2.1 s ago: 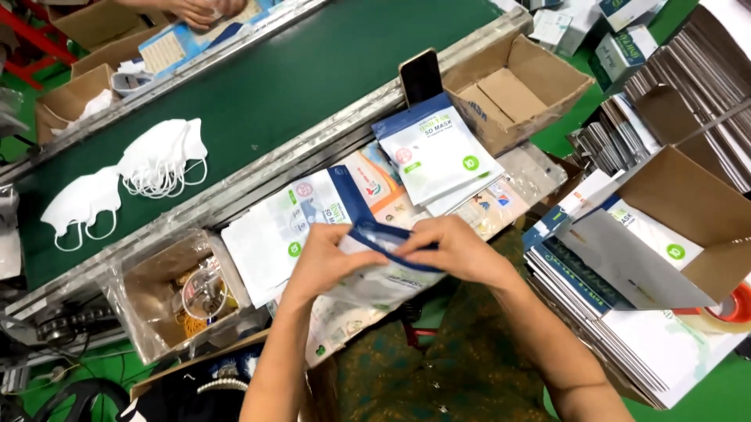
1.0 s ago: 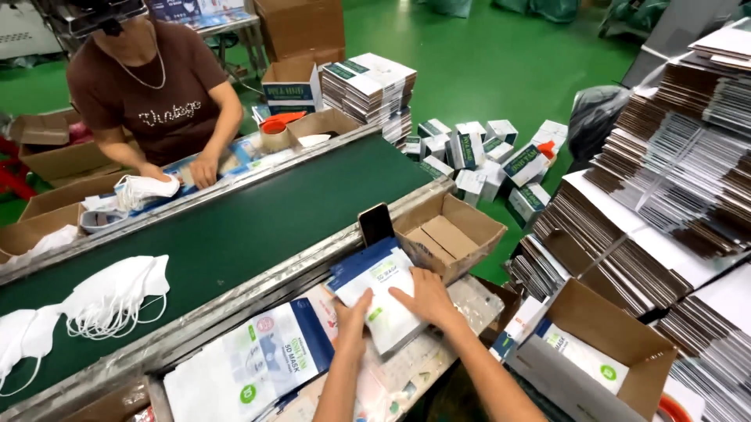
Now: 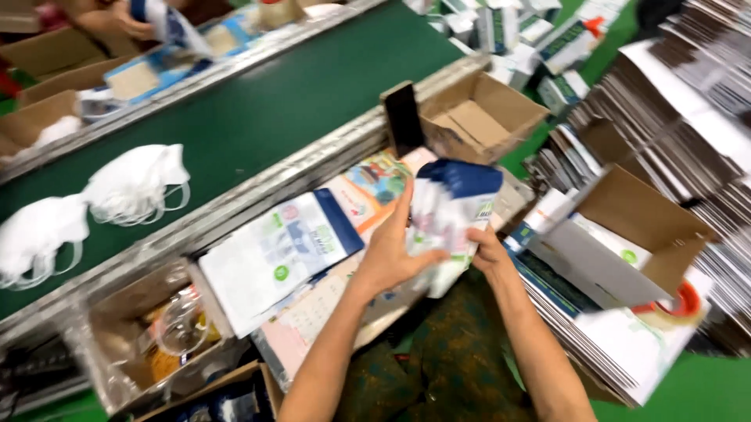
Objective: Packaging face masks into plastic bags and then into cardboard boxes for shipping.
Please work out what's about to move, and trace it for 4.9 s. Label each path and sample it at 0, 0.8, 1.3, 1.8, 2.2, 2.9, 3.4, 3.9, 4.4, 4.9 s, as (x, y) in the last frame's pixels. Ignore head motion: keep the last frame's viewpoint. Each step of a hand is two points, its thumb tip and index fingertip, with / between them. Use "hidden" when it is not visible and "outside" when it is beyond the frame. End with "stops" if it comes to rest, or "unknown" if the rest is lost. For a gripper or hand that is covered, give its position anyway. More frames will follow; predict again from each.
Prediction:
filled mask pouch with blue top: (452, 223) (632, 250) (589, 242) (627, 242) (623, 242) hidden hidden hidden hidden hidden
stack of filled mask pouches: (452, 217) (635, 240) (591, 238) (628, 239) (619, 247) hidden hidden hidden hidden hidden
white printed cardboard box: (622, 240) (651, 253) (640, 224) (647, 235) (617, 232) (604, 224) (608, 237) (600, 250) (601, 230) (615, 263)
orange tape dispenser: (671, 307) (671, 307) (671, 307) (671, 307) (671, 307) (671, 307) (671, 307) (666, 279) (740, 279) (721, 262)
left hand: (446, 253)/(399, 171) (588, 269)/(602, 260) (596, 266)/(600, 257) (620, 227)/(591, 210) (608, 275)/(581, 238) (585, 240)/(560, 176) (585, 221)/(551, 184) (583, 222)/(560, 201) (604, 202)/(602, 193) (630, 236)/(631, 223)
right hand: (458, 233)/(453, 209) (639, 276)/(666, 232) (614, 240)/(615, 218) (689, 263)/(681, 268) (662, 243)/(650, 242) (614, 213)/(613, 203) (608, 261)/(621, 236) (636, 295)/(660, 290) outside outside

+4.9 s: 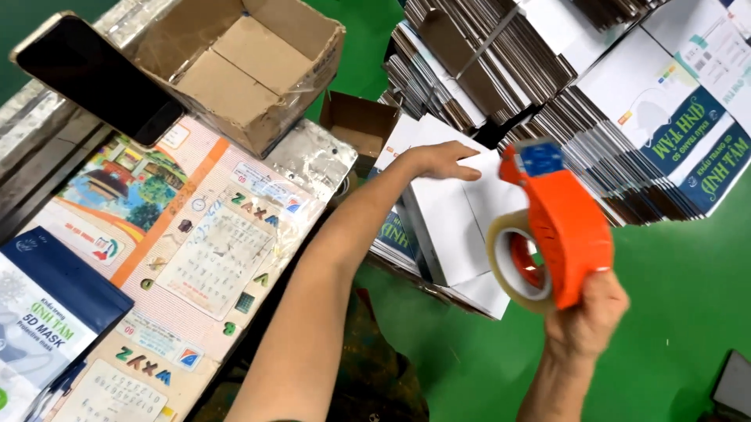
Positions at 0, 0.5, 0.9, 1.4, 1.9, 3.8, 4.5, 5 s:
orange tape dispenser: (552, 229) (503, 228) (502, 226) (494, 219) (486, 205) (502, 367) (514, 325) (523, 234)
white printed cardboard box: hidden hidden hidden hidden hidden (481, 237) (496, 180) (455, 210)
left hand: (478, 180)/(481, 160) (491, 145)/(479, 166) (484, 157)/(476, 164) (457, 138)/(445, 127) (445, 164)/(423, 153) unknown
right hand: (599, 275)/(582, 248) (538, 253)/(530, 238) (540, 254)/(530, 238) (537, 232)/(530, 223) (525, 211)/(518, 206) (499, 381)/(509, 357) (489, 330)/(497, 309) (485, 242)/(514, 223)

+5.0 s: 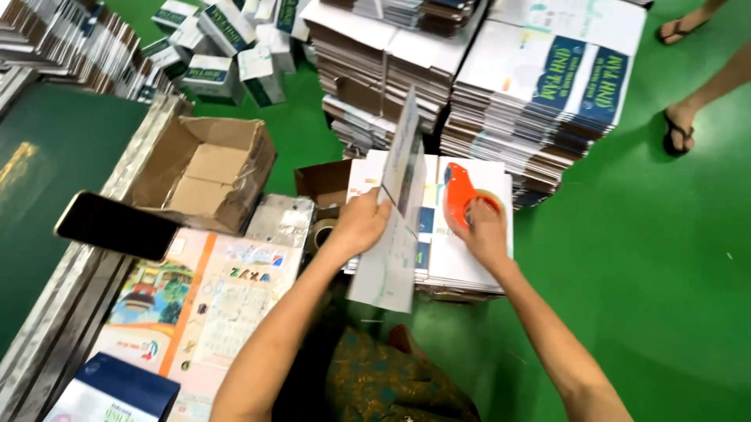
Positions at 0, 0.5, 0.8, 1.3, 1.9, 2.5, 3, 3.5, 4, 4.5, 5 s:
orange tape dispenser: (469, 202) (467, 205) (467, 205) (467, 205) (467, 205) (467, 205) (469, 200) (500, 159) (406, 170) (399, 168) (399, 167)
white printed cardboard box: (395, 205) (430, 201) (442, 198) (420, 171) (413, 179) (393, 179) (400, 192) (401, 191) (418, 211) (425, 210) (422, 207)
left hand: (388, 197)/(380, 188) (437, 129)/(426, 100) (387, 159)/(382, 121) (382, 191)/(373, 133) (421, 215)/(403, 212) (386, 185)/(335, 146) (373, 175)/(335, 142) (366, 172)/(344, 145) (361, 174)/(371, 170) (349, 177)/(362, 177) (363, 180)/(361, 177)
right hand: (453, 223)/(469, 197) (437, 229)/(439, 181) (503, 209)/(519, 186) (423, 167)/(410, 139) (411, 148)/(406, 125) (405, 144)/(409, 105) (467, 202)/(473, 186) (512, 178)/(517, 169) (437, 153)/(427, 153) (414, 147)/(413, 153) (413, 149)/(412, 154)

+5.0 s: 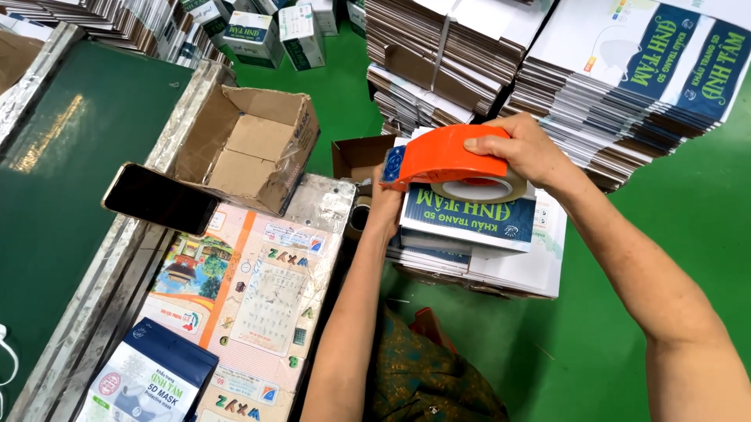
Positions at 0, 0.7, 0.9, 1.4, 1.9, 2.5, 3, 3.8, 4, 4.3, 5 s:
orange tape dispenser: (455, 162) (610, 193) (690, 240) (536, 178) (549, 210) stops
white printed cardboard box: (469, 202) (464, 188) (473, 190) (461, 192) (460, 186) (502, 157) (455, 212) stops
bundle of white face masks: hidden hidden hidden hidden hidden outside outside (194, 407) outside (211, 411) (206, 405)
left hand: (407, 169)/(403, 163) (409, 194)/(378, 163) (419, 195)/(402, 158) (436, 252)/(451, 186) (438, 247)/(443, 180) (398, 249)/(371, 214) (21, 346)/outside (194, 412)/(170, 381) outside/(192, 410) outside/(217, 405) (244, 412)/(201, 396)
right hand: (474, 143)/(470, 146) (639, 183)/(623, 180) (694, 215)/(682, 213) (514, 207)/(531, 189) (526, 196)/(517, 176) (501, 218)/(512, 195) unknown

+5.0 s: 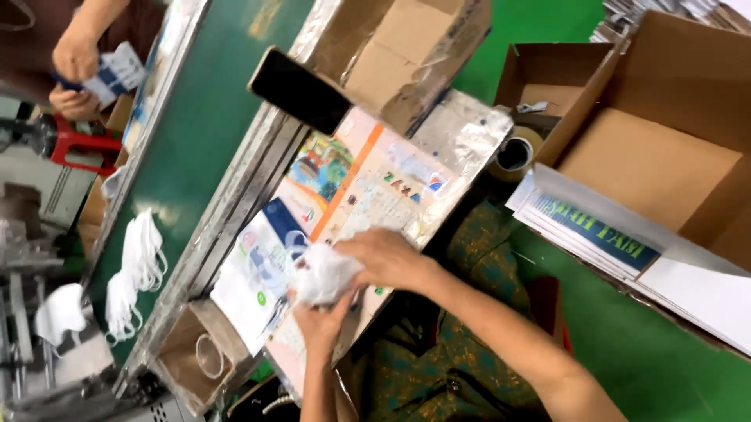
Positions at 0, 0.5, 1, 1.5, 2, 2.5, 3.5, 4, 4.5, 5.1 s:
bundle of white face masks: (324, 275) (331, 240) (336, 274) (339, 274) (358, 244) (357, 242) (370, 259) (372, 261) (352, 241) (312, 266)
white mask pouch with blue top: (264, 264) (264, 264) (264, 264) (264, 264) (305, 266) (308, 262) (321, 264) (320, 287) (322, 301) (311, 329)
left hand: (352, 292)/(323, 268) (360, 271)/(323, 243) (352, 291)/(333, 264) (330, 277)/(325, 260) (335, 251)/(325, 249) (349, 252)/(346, 252) (357, 245)/(355, 250) (364, 262)/(359, 256) (338, 261)/(336, 255) (304, 280)/(263, 262)
right hand: (356, 283)/(337, 246) (368, 255)/(355, 222) (364, 271)/(333, 221) (370, 272)/(345, 239) (371, 263)/(376, 235) (371, 253)/(375, 230) (373, 264)/(376, 250) (371, 264)/(377, 244) (357, 253)/(363, 229) (354, 264)/(343, 248)

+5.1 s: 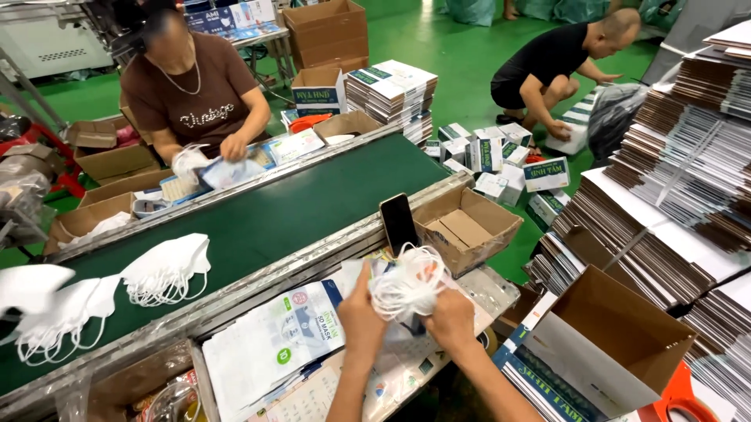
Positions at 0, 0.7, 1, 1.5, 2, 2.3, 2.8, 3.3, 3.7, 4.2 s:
bundle of white face masks: (407, 285) (402, 314) hidden hidden hidden hidden hidden hidden hidden hidden
white mask pouch with blue top: (393, 328) (395, 356) (410, 338) (397, 303) (388, 294) (366, 264) (365, 276) stops
bundle of white face masks: (165, 268) (165, 268) (165, 268) (165, 268) (165, 268) (174, 232) (347, 255) (406, 294) (371, 355) (372, 368)
left hand: (385, 297)/(367, 266) (409, 339)/(398, 319) (414, 326)/(408, 311) (400, 296)/(393, 294) (316, 242)/(290, 217) (202, 246)/(166, 228) (332, 266)/(335, 269) (378, 367)/(364, 332) (358, 375)/(351, 348) (373, 381)/(372, 348)
right hand: (417, 309)/(421, 290) (427, 340)/(424, 335) (443, 333)/(432, 329) (409, 298)/(416, 291) (418, 267)/(424, 262) (402, 251)/(401, 234) (368, 263)/(375, 209) (406, 303)/(418, 285) (388, 342)/(411, 279) (369, 371)/(360, 319)

